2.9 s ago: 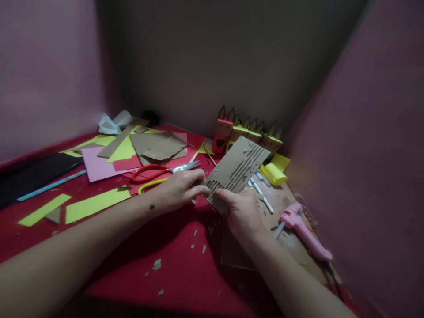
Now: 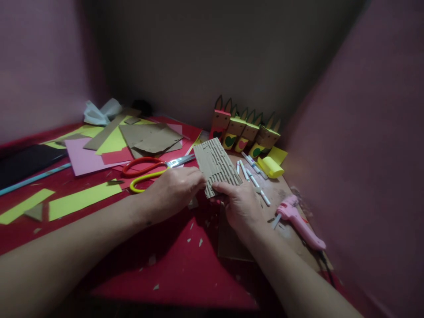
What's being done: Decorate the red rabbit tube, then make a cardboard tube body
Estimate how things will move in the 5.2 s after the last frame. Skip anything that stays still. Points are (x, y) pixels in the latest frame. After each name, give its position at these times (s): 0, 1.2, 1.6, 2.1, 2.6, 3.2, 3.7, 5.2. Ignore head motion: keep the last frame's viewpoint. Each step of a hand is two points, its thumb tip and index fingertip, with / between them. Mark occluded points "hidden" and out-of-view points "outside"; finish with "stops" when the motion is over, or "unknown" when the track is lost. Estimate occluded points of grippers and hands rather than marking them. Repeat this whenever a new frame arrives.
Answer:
corrugated cardboard rectangle: (217, 168) (206, 169) (203, 168) (194, 167) (201, 167) (208, 165) (202, 171) (206, 162)
left hand: (202, 184)/(202, 190) (202, 175)/(202, 179) (200, 177)/(198, 187) (192, 178)/(189, 185) (201, 171)/(192, 181) (200, 174)/(203, 173) (194, 179)/(192, 189) (198, 172)/(198, 174)
right hand: (212, 185)/(214, 172) (202, 190)/(200, 186) (201, 190)/(198, 200) (200, 187)/(195, 190) (205, 183)/(199, 177) (208, 182)/(206, 177) (204, 189)/(200, 199) (210, 179)/(209, 174)

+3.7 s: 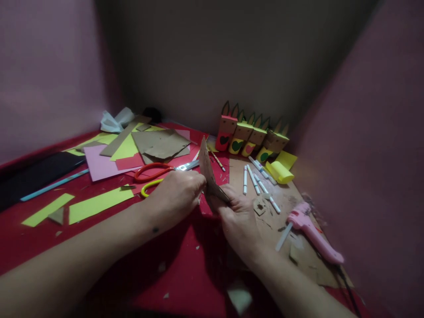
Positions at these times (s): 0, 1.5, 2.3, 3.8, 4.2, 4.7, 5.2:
corrugated cardboard rectangle: (211, 177) (215, 168) (209, 166) (217, 169) (212, 176) (214, 177) (215, 183)
left hand: (203, 185)/(201, 195) (207, 178)/(207, 179) (201, 183)/(198, 188) (206, 178)/(204, 177) (201, 184)/(198, 192) (189, 159)/(192, 159) (205, 187)/(203, 193)
right hand: (213, 195)/(209, 205) (219, 186)/(217, 180) (211, 190)/(207, 186) (218, 187)/(217, 180) (214, 192)/(213, 188) (218, 191)/(218, 179) (218, 195)/(217, 176)

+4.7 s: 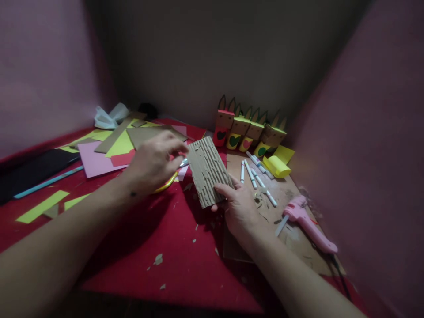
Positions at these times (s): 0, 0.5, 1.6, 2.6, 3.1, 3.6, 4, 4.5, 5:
corrugated cardboard rectangle: (209, 171) (211, 177) (207, 173) (213, 163) (214, 173) stops
left hand: (184, 154)/(188, 153) (201, 182)/(199, 188) (179, 146)/(174, 156) (199, 160)/(200, 161) (211, 189)/(206, 194) (209, 185)/(208, 192) (211, 186)/(204, 195) (211, 183)/(207, 189) (200, 165)/(196, 170)
right hand: (214, 185)/(214, 174) (213, 189)/(213, 170) (216, 187)/(215, 172) (222, 178)/(221, 180) (216, 183)/(223, 191) stops

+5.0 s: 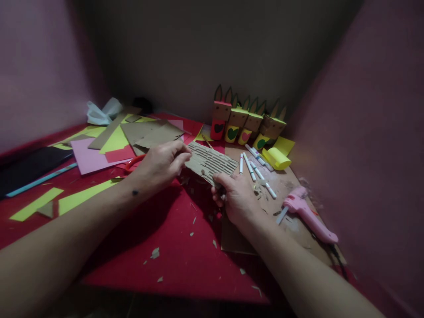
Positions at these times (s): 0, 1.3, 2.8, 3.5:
corrugated cardboard rectangle: (209, 164) (207, 157) (205, 153) (212, 158)
left hand: (194, 158)/(191, 163) (199, 175)/(198, 183) (181, 156)/(180, 160) (196, 162)/(193, 164)
right hand: (213, 178)/(216, 185) (206, 179)/(201, 183) (209, 179)/(211, 185) (220, 174)/(223, 177)

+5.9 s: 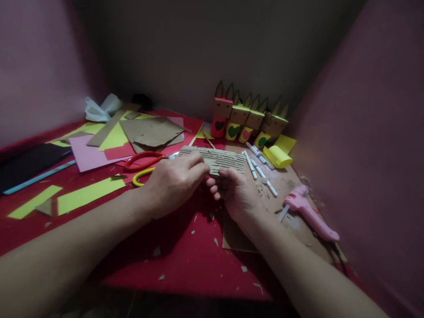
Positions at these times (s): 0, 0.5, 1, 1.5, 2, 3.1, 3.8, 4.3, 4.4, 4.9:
right hand: (221, 171)/(217, 174) (214, 177)/(215, 176) (220, 171)/(217, 174) (215, 173)/(209, 177) (211, 174)/(214, 167) (210, 176)/(209, 177) (219, 172)/(214, 168) (218, 169)/(216, 167) (217, 169)/(215, 166) (211, 172)/(205, 167)

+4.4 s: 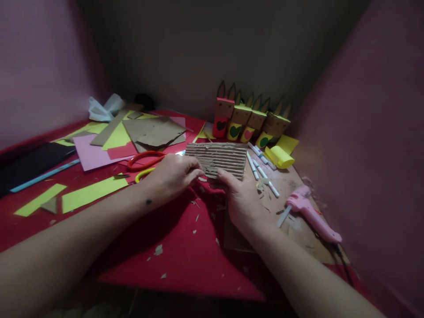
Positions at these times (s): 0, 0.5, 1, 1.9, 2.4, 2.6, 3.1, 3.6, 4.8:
corrugated cardboard rectangle: (215, 161) (213, 161) (218, 157) (220, 151) (222, 155) (219, 157) (212, 160) (218, 155) (218, 161)
left hand: (202, 171)/(201, 177) (198, 172)/(195, 178) (198, 166)/(197, 174) (185, 158)/(183, 163) (187, 154)/(195, 154) (205, 168)/(207, 171) (196, 169)/(198, 175) (182, 145)/(183, 149) (204, 170)/(205, 174)
right hand: (219, 169)/(217, 166) (213, 172)/(207, 167) (221, 167)/(215, 164) (225, 164)/(222, 157) (228, 165)/(229, 156) (225, 165)/(226, 158) (222, 167)/(222, 161) (228, 166)/(230, 158) (218, 170)/(221, 166)

